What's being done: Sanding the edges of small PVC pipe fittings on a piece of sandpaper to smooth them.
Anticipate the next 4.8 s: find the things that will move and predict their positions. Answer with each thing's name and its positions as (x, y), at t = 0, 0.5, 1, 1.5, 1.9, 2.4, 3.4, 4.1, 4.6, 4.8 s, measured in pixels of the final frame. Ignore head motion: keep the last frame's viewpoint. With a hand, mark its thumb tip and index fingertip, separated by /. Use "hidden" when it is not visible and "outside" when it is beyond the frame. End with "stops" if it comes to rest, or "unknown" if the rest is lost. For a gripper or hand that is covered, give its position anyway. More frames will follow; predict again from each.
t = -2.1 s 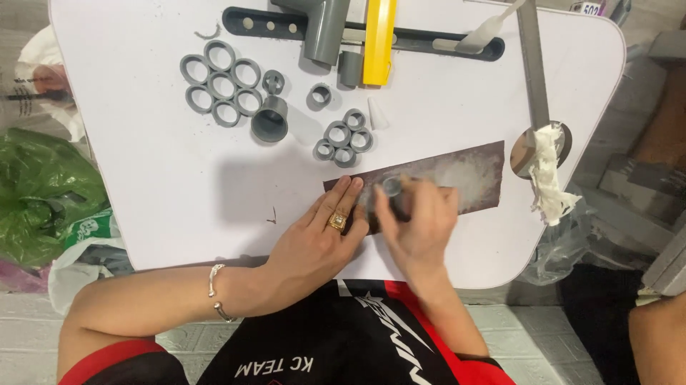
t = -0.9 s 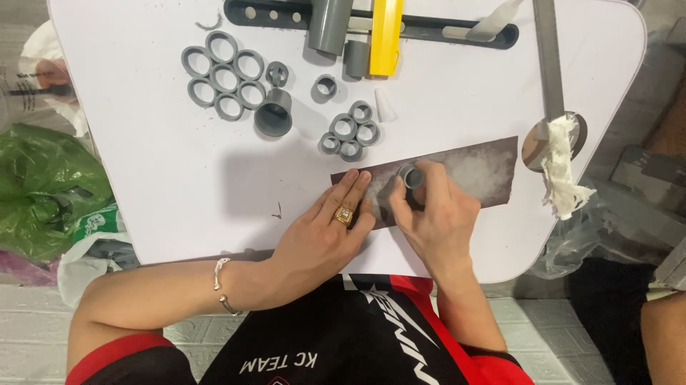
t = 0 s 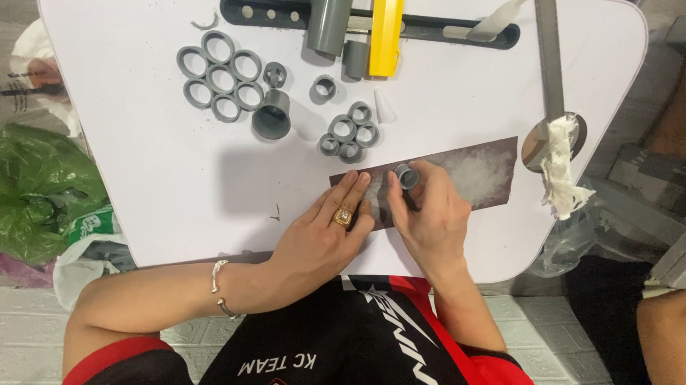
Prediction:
small gray PVC pipe ring: (407, 178) (437, 174) (434, 185) (404, 184) (432, 179) (428, 180) (423, 180) (456, 171) (455, 174) (424, 177)
right hand: (393, 175)/(413, 168) (422, 173)/(438, 166) (413, 181)/(430, 175) (389, 183)/(406, 175) (418, 179)/(439, 171) (415, 180)/(432, 171) (407, 181)/(424, 173) (438, 165)/(458, 161) (439, 171)/(460, 168) (409, 177)/(428, 172)

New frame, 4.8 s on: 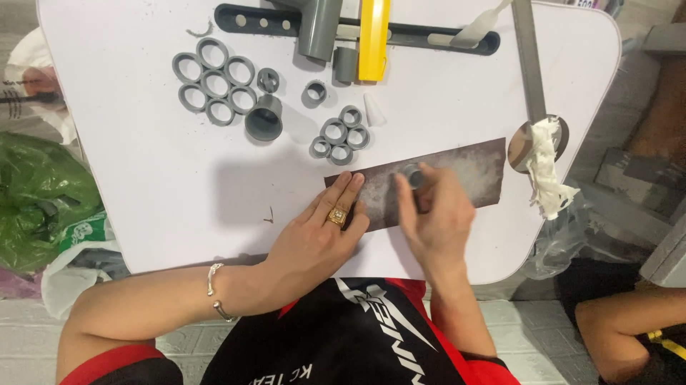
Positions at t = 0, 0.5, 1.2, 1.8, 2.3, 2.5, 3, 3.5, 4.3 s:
small gray PVC pipe ring: (415, 178) (390, 188) (450, 172) (438, 173) (418, 175) (416, 174) (424, 174) (421, 174) (433, 174)
right hand: (400, 178)/(419, 173) (370, 185)/(391, 180) (432, 166)/(453, 168) (420, 167)/(440, 172) (402, 176)/(427, 174) (397, 170)/(419, 169) (403, 170)/(427, 174) (403, 170)/(428, 169) (415, 171)/(436, 168)

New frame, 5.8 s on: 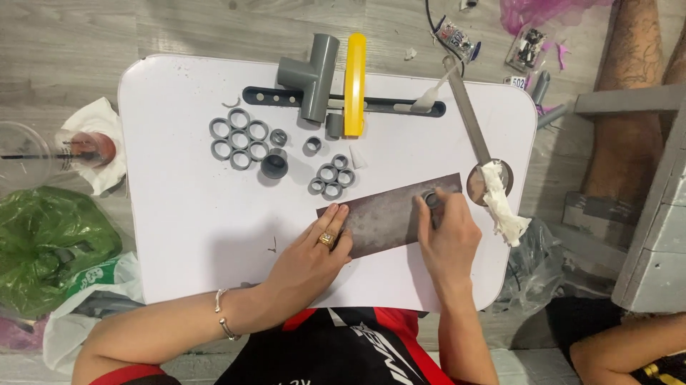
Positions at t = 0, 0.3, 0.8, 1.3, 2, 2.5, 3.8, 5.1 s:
small gray PVC pipe ring: (432, 199) (386, 210) (386, 213) (416, 210) (418, 213) (423, 218) (377, 239) (398, 233)
left hand: (349, 255)/(344, 233) (349, 257)/(339, 240) (348, 251)/(340, 237) (350, 251)/(346, 229) (354, 247)/(349, 224) (354, 246)/(352, 224) stops
right hand: (421, 201)/(435, 203) (375, 212)/(390, 208) (376, 216)/(390, 207) (408, 213)/(423, 206) (427, 218)/(417, 200) (422, 222)/(422, 207) (369, 244)/(374, 227) (392, 234)/(398, 222)

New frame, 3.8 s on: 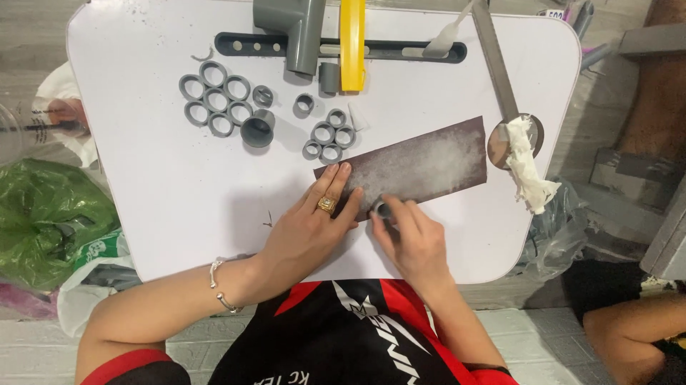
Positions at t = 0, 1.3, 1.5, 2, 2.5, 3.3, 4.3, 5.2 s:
small gray PVC pipe ring: (383, 210) (406, 202) (402, 205) (375, 217) (417, 192) (379, 205) (396, 209) (372, 220)
right hand: (374, 215)/(379, 197) (399, 203)/(407, 191) (396, 205)/(401, 191) (371, 220)/(373, 204) (411, 194)/(417, 180) (373, 207)/(378, 192) (392, 207)/(395, 194) (368, 223)/(370, 208)

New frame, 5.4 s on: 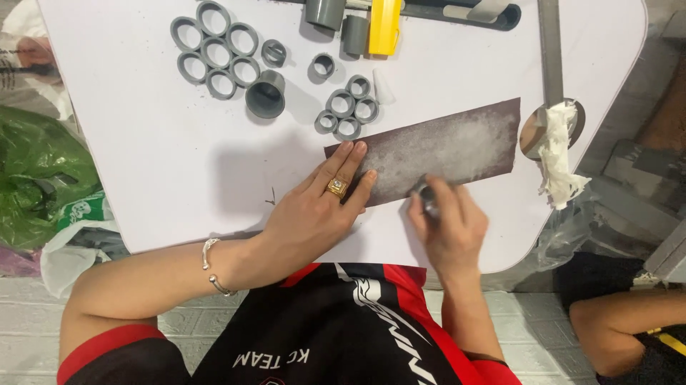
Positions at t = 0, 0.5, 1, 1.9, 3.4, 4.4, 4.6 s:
small gray PVC pipe ring: (427, 195) (411, 197) (402, 190) (425, 170) (424, 164) (405, 169) (405, 169)
left hand: (361, 205)/(370, 176) (364, 207)/(372, 175) (362, 206)/(371, 177) (361, 207)/(369, 177) (360, 205)/(350, 186) stops
right hand: (419, 191)/(426, 176) (402, 192)/(409, 180) (394, 188)/(398, 172) (417, 167)/(428, 150) (417, 163)/(424, 146) (404, 178)/(426, 148) (398, 178)/(416, 149)

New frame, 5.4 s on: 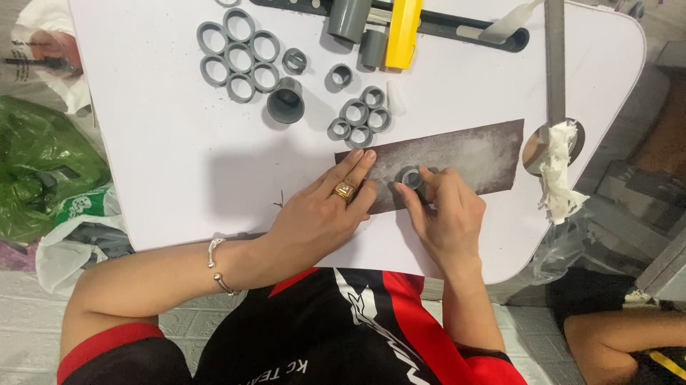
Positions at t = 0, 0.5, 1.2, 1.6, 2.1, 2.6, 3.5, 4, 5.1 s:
small gray PVC pipe ring: (412, 179) (402, 182) (463, 145) (448, 147) (397, 162) (391, 166) (391, 200) (388, 206) (392, 163)
right hand: (402, 182)/(422, 181) (399, 189)/(406, 171) (454, 145)/(474, 136) (440, 148)/(460, 139) (386, 167)/(399, 151) (384, 173)/(396, 154) (384, 204)/(394, 188) (380, 210)/(391, 195) (384, 166)/(397, 148)

